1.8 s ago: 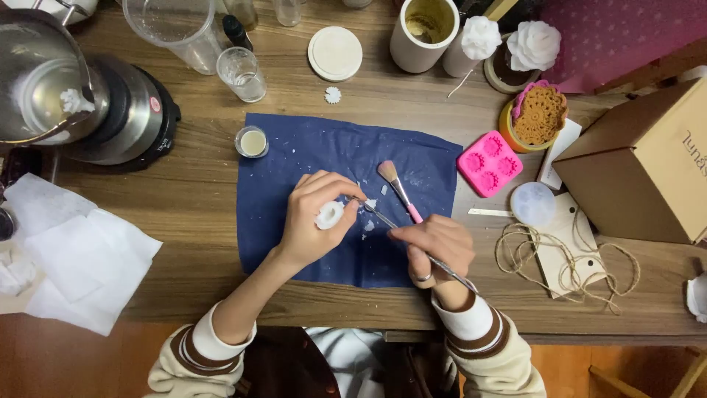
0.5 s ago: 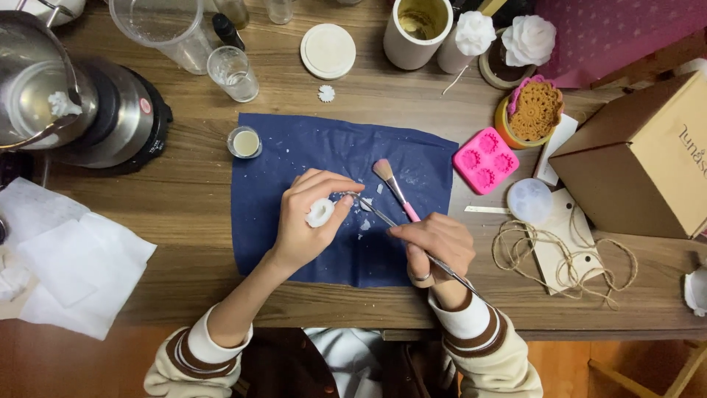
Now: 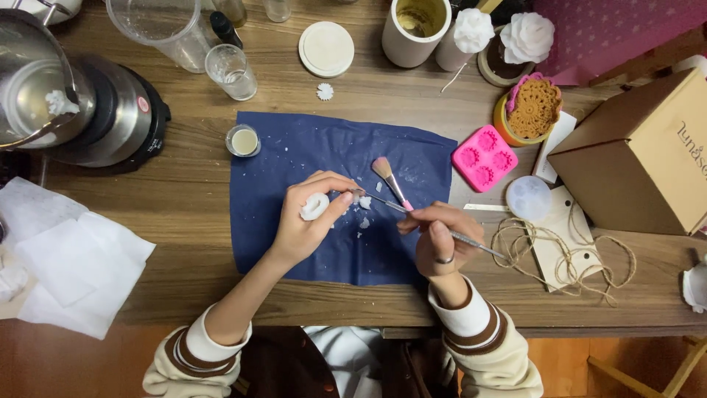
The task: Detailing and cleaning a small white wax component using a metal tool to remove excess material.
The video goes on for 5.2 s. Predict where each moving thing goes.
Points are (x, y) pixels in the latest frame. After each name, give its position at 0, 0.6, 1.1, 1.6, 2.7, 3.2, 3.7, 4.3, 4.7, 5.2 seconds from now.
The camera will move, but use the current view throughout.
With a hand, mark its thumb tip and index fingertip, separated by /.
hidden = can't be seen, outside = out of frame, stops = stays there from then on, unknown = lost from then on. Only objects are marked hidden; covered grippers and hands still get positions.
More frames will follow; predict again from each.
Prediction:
small white wax piece: (315, 206) (330, 216) (333, 217) (311, 203) (314, 218) (319, 220) (320, 222) (325, 225) (325, 225) (319, 226)
metal carving tool: (433, 224) (448, 202) (458, 214) (459, 207) (405, 268) (402, 270) (400, 268) (408, 269) (407, 265) (408, 257)
left hand: (352, 192)/(361, 196) (360, 198)/(362, 199) (369, 207)/(364, 208) (350, 198)/(363, 203) (347, 189)/(314, 219) (347, 190)/(317, 219) (346, 189)/(318, 221) (349, 194)/(322, 225) (349, 193)/(324, 222) (345, 190)/(319, 223)
right hand: (435, 225)/(410, 216) (466, 202)/(430, 200) (480, 217)/(430, 210) (481, 211)/(440, 202) (411, 280)/(374, 266) (395, 279)/(366, 261) (392, 272)/(363, 257) (401, 271)/(370, 261) (399, 267)/(370, 256) (404, 256)/(370, 251)

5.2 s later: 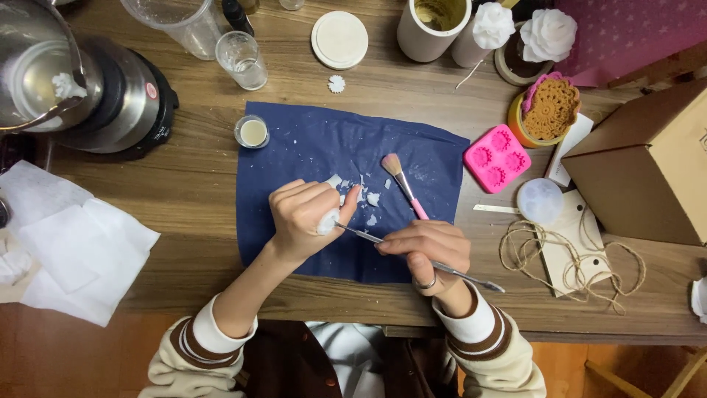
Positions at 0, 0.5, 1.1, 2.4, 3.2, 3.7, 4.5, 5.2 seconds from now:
small white wax piece: (328, 221) (327, 221) (330, 222) (320, 212) (335, 205) (312, 198) (307, 202) (318, 198)
metal carving tool: (420, 258) (420, 262) (415, 261) (467, 220) (474, 220) (470, 214) (465, 216) (427, 216)
left hand: (356, 185)/(329, 218) (354, 184)/(326, 219) (355, 185)/(332, 217) (367, 205)/(354, 227) (363, 194)/(369, 200) (358, 191)/(346, 197) (346, 180)/(333, 199) (354, 182)/(356, 185)
right hand: (417, 256)/(380, 249) (421, 265)/(388, 254) (410, 262)/(380, 252) (490, 218)/(460, 220) (492, 220)/(470, 216) (475, 210)/(458, 205) (464, 207)/(445, 201) (410, 199)/(400, 196)

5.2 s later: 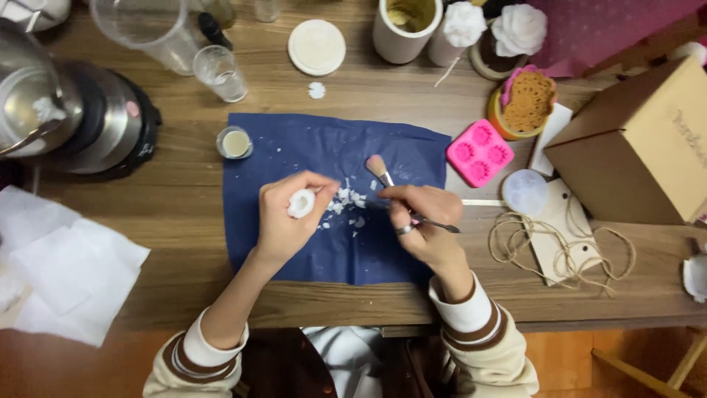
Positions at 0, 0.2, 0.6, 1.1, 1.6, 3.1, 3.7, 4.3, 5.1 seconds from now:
small white wax piece: (300, 203) (311, 208) (330, 212) (340, 221) stops
left hand: (335, 185)/(337, 189) (340, 195)/(336, 204) (354, 198)/(360, 195) (362, 209)/(366, 200) (364, 208)/(359, 208) (361, 206)/(363, 200) (360, 205)/(361, 198) (361, 202)/(362, 202) (365, 204)/(365, 198)

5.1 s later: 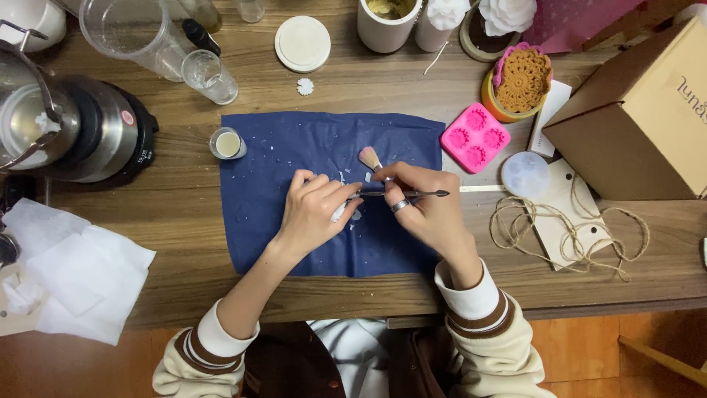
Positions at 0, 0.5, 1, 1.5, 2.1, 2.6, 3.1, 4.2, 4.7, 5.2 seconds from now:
small white wax piece: (338, 211) (339, 212) (339, 213) (340, 215) (340, 216) (339, 213) (338, 212) (305, 207) (307, 209) (310, 221)
metal carving tool: (402, 193) (400, 202) (401, 202) (401, 204) (403, 202) (407, 197) (417, 194) (409, 202) (392, 263) (380, 277)
left hand: (358, 196)/(359, 190) (357, 199)/(358, 193) (357, 199)/(358, 193) (358, 199)/(357, 194) (359, 196)/(357, 198) (356, 194)/(354, 197) (352, 195)/(350, 199) (343, 187)/(314, 209) (340, 187)/(311, 212) (354, 205)/(318, 227)
right hand: (389, 184)/(378, 181) (386, 189)/(373, 187) (385, 190)/(373, 190) (384, 191)/(372, 192) (388, 189)/(374, 189) (395, 186)/(382, 182) (401, 183)/(388, 181) (380, 208)/(377, 198) (377, 270)/(363, 254) (364, 284)/(352, 271)

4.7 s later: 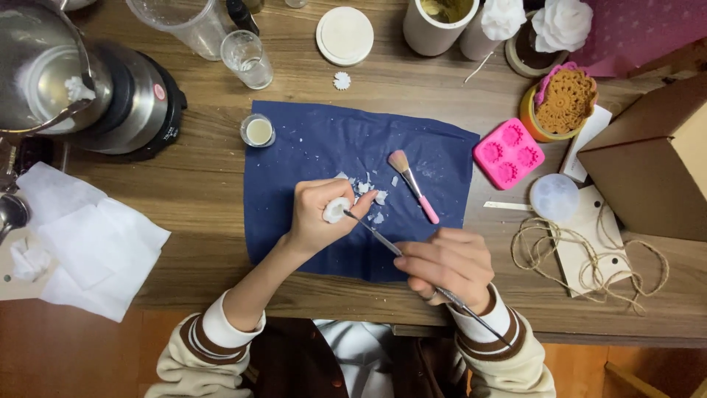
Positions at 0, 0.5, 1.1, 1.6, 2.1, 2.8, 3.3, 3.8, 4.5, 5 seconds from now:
small white wax piece: (336, 209) (338, 222) (343, 224) (339, 222) (337, 216) (340, 217) (337, 216) (334, 216) (338, 213) (344, 214)
metal carving tool: (426, 277) (412, 291) (414, 295) (411, 292) (408, 283) (408, 284) (409, 281) (422, 232) (431, 239) (435, 243)
left hand: (372, 191)/(340, 213) (385, 211)/(345, 229) (389, 220)/(346, 231) (385, 214)/(344, 227) (369, 190)/(339, 216) (364, 182)/(342, 213) (363, 182)/(341, 211) (358, 178)/(337, 210) (362, 183)/(342, 208) (374, 202)/(347, 213)
right hand: (412, 283)/(395, 264) (396, 297)/(381, 281) (395, 290)/(380, 276) (393, 291)/(380, 277) (392, 282)/(379, 267) (386, 277)/(377, 264) (390, 277)/(380, 269) (425, 224)/(401, 237) (417, 230)/(398, 236) (415, 237)/(398, 239)

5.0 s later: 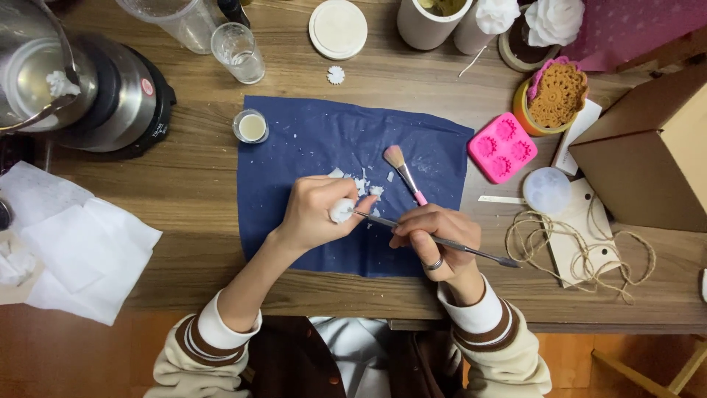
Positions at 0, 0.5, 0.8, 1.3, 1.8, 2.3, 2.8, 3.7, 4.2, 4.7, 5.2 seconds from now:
small white wax piece: (341, 210) (342, 210) (341, 215) (344, 180) (326, 201) (333, 207) (337, 215) (318, 189) (325, 188) (329, 190) (325, 185)
metal carving tool: (434, 238) (437, 232) (432, 237) (442, 219) (421, 230) (427, 231) (434, 237) (471, 204) (455, 203) stops
left hand: (371, 197)/(345, 209) (375, 200)/(343, 210) (374, 212)/(342, 219) (367, 184)/(354, 169) (353, 169)/(327, 202) (359, 179)/(330, 206) (371, 199)/(336, 218) (358, 176)/(366, 171) (368, 192)/(381, 201) (375, 196)/(382, 204) (372, 188)/(378, 200)
right hand: (414, 232)/(397, 234) (415, 225)/(398, 228) (413, 231)/(393, 227) (421, 209)/(402, 206) (401, 225)/(382, 222) (402, 227)/(386, 225) (408, 233)/(393, 230) (437, 196)/(427, 191) (432, 201)/(426, 195) stops

